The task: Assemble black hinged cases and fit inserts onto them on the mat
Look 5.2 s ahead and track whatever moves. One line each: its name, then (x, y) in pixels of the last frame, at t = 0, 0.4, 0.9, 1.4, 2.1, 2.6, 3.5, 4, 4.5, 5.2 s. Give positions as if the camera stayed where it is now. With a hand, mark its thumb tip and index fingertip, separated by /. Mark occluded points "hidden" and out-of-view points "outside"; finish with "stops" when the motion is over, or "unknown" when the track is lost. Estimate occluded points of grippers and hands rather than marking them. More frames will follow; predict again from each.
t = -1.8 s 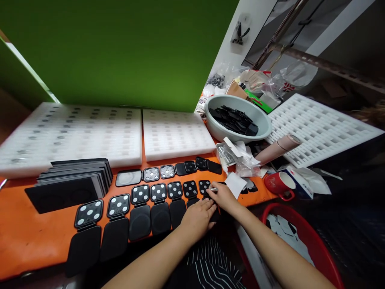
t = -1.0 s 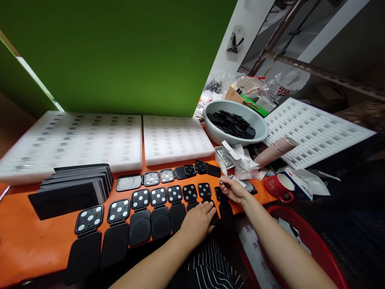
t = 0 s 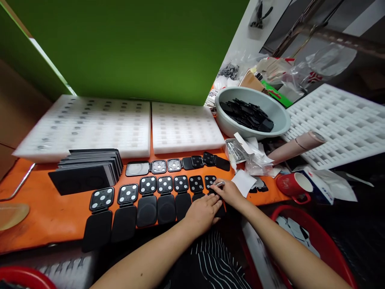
small metal tool: (219, 185) (221, 184) (219, 181) (233, 171) (229, 181) (230, 183) (224, 176) (224, 175) (234, 183) (224, 185)
left hand: (221, 219)/(222, 202) (220, 219)/(222, 202) (220, 220)/(222, 202) (228, 228)/(229, 205) (235, 221)/(234, 203) stops
right hand: (212, 185)/(213, 187) (214, 187)/(215, 186) (214, 185)/(217, 187) (223, 171)/(225, 173) (223, 183)/(225, 185) (223, 186)/(227, 188) (220, 179)/(221, 179) (221, 181)/(222, 180) (224, 186)/(226, 184) (221, 187)/(223, 189)

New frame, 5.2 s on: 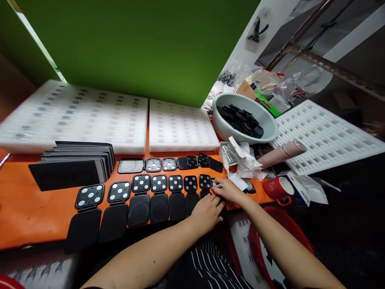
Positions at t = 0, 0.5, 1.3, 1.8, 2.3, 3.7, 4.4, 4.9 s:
small metal tool: (217, 186) (231, 178) (225, 177) (224, 186) (230, 184) (246, 188) (246, 210) (251, 201)
white backing paper sheet: (238, 181) (238, 181) (238, 181) (238, 181) (238, 181) (253, 186) (258, 192) hidden
left hand: (224, 220)/(225, 203) (224, 219)/(225, 203) (223, 219)/(225, 202) (223, 218)/(225, 203) (223, 218)/(225, 202) (224, 220)/(220, 195) (226, 226)/(228, 204) (218, 224)/(226, 211)
right hand: (214, 188)/(215, 189) (223, 177)/(228, 180) (220, 182)/(224, 183) (218, 186)/(220, 189) (222, 185)/(227, 188) (240, 182)/(238, 186) (239, 205)/(241, 202) unknown

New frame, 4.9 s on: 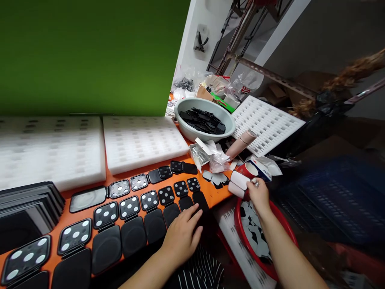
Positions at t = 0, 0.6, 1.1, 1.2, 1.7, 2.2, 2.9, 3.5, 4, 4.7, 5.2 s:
small metal tool: (224, 193) (226, 180) (201, 175) (196, 174) (169, 170) (137, 180) (133, 179) (136, 177) (135, 172) (137, 176) (138, 178)
left hand: (198, 227)/(203, 211) (181, 228)/(187, 217) (174, 224)/(179, 214) (179, 226)/(184, 215) (134, 222)/(140, 210) (136, 190)/(131, 177) (136, 191)/(131, 178) (136, 191)/(132, 178) (137, 191)/(131, 177) (136, 191)/(129, 180) (137, 189)/(132, 178)

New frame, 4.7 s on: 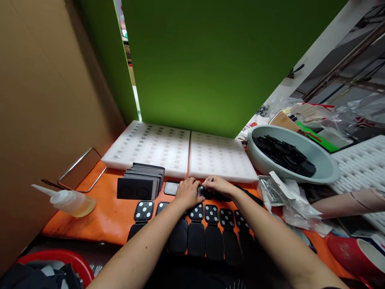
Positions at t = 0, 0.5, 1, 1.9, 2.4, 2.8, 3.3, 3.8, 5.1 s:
small metal tool: (206, 184) (206, 187) (222, 180) hidden hidden hidden hidden hidden (210, 190)
black hinged case with dotted lid: (212, 226) (212, 226) (212, 226) (212, 226) (212, 226) (212, 226) (212, 226) (212, 226) (204, 210)
left hand: (204, 197)/(200, 185) (204, 197)/(202, 184) (206, 198)/(203, 184) (206, 198)/(203, 184) (204, 197)/(202, 183) (203, 197)/(202, 184) (200, 197)/(202, 183) (201, 193)/(203, 185) (204, 189)/(205, 188)
right hand: (202, 185)/(206, 189) (203, 191)/(204, 190) (211, 180)/(213, 184) (214, 184)/(218, 189) (208, 194)/(207, 194) (209, 196)/(212, 198) (202, 194)/(200, 191) (205, 198)/(202, 196) (210, 196)/(209, 195)

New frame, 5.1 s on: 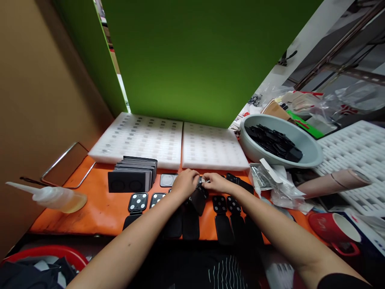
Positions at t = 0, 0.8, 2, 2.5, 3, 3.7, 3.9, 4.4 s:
small metal tool: (204, 181) (204, 191) (205, 186) (213, 180) (205, 180) (205, 177) stops
black hinged case with dotted lid: (198, 199) (207, 209) stops
left hand: (198, 180)/(199, 178) (219, 244)/(215, 215) (209, 208)/(203, 188) (209, 207)/(201, 187) (200, 186)/(204, 176) (199, 186)/(200, 174) stops
right hand: (204, 186)/(203, 185) (205, 197)/(208, 197) (207, 190)/(209, 189) (210, 181)/(212, 180) (208, 184)/(206, 185) (204, 184)/(203, 183) (205, 185)/(205, 186) (202, 178)/(202, 181)

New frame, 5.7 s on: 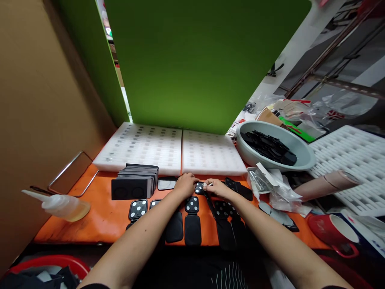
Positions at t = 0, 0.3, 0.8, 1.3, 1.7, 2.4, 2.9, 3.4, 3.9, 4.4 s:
small metal tool: (208, 185) (210, 187) (215, 191) (229, 199) (236, 193) (202, 182) (183, 180) (186, 179) (182, 182) (185, 187)
black hinged case with dotted lid: (211, 206) (212, 216) (209, 217) (207, 210) (206, 211) (206, 215) stops
left hand: (197, 182)/(199, 181) (206, 228)/(212, 214) (215, 249)/(212, 218) (222, 248)/(221, 220) (233, 256)/(228, 220) (190, 202)/(187, 186) (180, 189)/(180, 179) stops
right hand: (204, 189)/(206, 188) (206, 198)/(205, 199) (213, 189)/(216, 191) (227, 197)/(227, 200) (235, 191)/(235, 193) (198, 184)/(198, 184) (188, 186)/(186, 186) (186, 181)/(185, 182) (183, 187)/(183, 185) (185, 189)/(184, 189)

